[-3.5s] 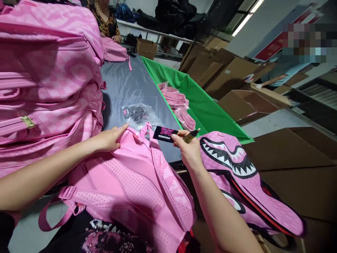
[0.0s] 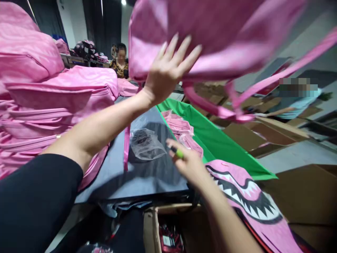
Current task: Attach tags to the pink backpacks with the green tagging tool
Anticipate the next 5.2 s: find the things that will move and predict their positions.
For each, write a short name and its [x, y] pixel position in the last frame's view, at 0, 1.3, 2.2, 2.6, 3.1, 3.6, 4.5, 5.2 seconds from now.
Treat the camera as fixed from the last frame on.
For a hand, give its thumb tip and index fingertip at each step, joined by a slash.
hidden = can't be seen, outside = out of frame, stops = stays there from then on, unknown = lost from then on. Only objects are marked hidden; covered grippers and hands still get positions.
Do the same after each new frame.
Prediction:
pink checkered backpack: [211, 39] [137, 110] stops
pink checkered backpack: [66, 90] [73, 86] [124, 244] [119, 233] [127, 206] [129, 197] [126, 192] [123, 184]
green tagging tool: [177, 152] [150, 171] [165, 212] [180, 249] [153, 233] [147, 238] [164, 203] [170, 200]
left hand: [181, 59]/[194, 48] [115, 100]/[105, 92] [100, 191]/[102, 188] [92, 226]/[100, 202] [127, 222]/[131, 216] [164, 209]/[159, 197] [149, 192]/[149, 182] [146, 191]/[144, 190]
right hand: [175, 152]/[168, 140] [156, 174]/[149, 166] unknown

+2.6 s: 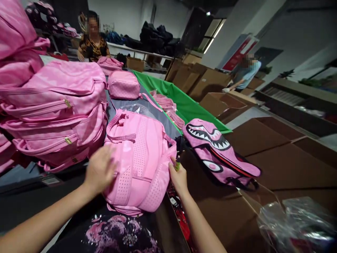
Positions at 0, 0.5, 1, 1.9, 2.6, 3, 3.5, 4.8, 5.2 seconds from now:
pink checkered backpack: [138, 162] [141, 148] [140, 146] [139, 141] [134, 138] stops
green tagging tool: [177, 166] [161, 158] [155, 168] [164, 145] [168, 142] [162, 141] stops
left hand: [118, 164]/[118, 151] [140, 161]/[141, 159] [164, 149]/[159, 144] [151, 145]/[150, 139] [149, 143]/[148, 143] stops
right hand: [168, 160]/[168, 154] [158, 156]/[157, 147] [157, 165]/[157, 164] [165, 149]/[166, 140] [162, 139]/[161, 140] [155, 138]/[154, 141] [154, 138]/[153, 143] [153, 137]/[155, 147] [152, 139]/[152, 147]

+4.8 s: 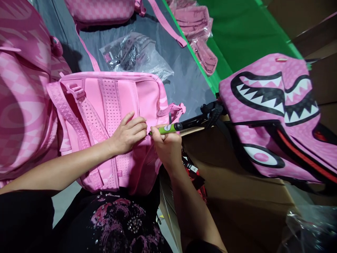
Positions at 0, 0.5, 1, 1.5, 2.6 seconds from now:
pink checkered backpack: [111, 130] [110, 133] [122, 157] outside [146, 181]
green tagging tool: [166, 129] [171, 130] [166, 172] outside [163, 188]
left hand: [144, 133]/[145, 134] [145, 134]/[145, 133] [156, 154]/[149, 139] [152, 244]/[127, 215] [142, 143]/[172, 110]
right hand: [154, 127]/[157, 145] [153, 128]/[154, 143] [163, 160]/[164, 143] unknown

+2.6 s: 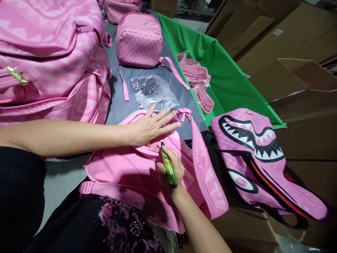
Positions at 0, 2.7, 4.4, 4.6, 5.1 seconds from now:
pink checkered backpack: [153, 169] [145, 165] [145, 164] [145, 165] [140, 176]
green tagging tool: [168, 166] [162, 147] hidden [161, 147] [133, 158]
left hand: [154, 142]/[179, 123] [148, 133]/[162, 111] [149, 129]/[160, 113] [148, 131]/[159, 113] [115, 145]/[132, 116]
right hand: [157, 162]/[162, 147] [158, 149]/[153, 146] unknown

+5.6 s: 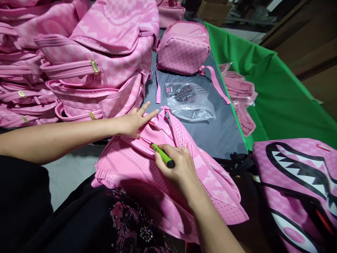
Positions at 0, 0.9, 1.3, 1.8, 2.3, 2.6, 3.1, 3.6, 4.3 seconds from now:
pink checkered backpack: [163, 176] [160, 165] [160, 164] [160, 162] [159, 162] [159, 161] [157, 162] [155, 158] [159, 147]
green tagging tool: [163, 155] [151, 146] [148, 141] [149, 141] [149, 140] [149, 139] [150, 140] [195, 122] hidden
left hand: [137, 136]/[157, 110] [137, 130]/[154, 111] [138, 128]/[154, 111] stops
right hand: [157, 153]/[154, 150] [145, 145]/[142, 140] [143, 141]/[140, 137] [144, 139]/[141, 136] [145, 137]/[141, 136] [145, 137]/[141, 136] [144, 137]/[141, 139] [198, 122]/[193, 118] [185, 111]/[185, 107]

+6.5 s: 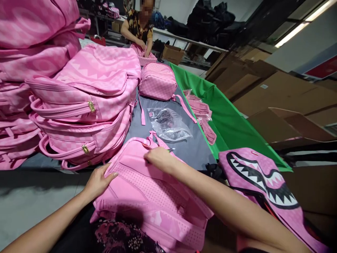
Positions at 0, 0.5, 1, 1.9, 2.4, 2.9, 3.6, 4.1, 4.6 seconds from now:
pink checkered backpack: [150, 193] [177, 204] outside [174, 66] stops
pink checkered backpack: [90, 84] [90, 84] [90, 84] [98, 77] outside [167, 182] [153, 183] [153, 180] [169, 188]
green tagging tool: [168, 150] [209, 216] hidden hidden [244, 244] [234, 230] [171, 193] [207, 208] hidden
left hand: [118, 172]/[118, 166] [162, 178]/[164, 171] outside [146, 88]/[139, 62] unknown
right hand: [148, 161]/[147, 162] [194, 216]/[191, 215] unknown

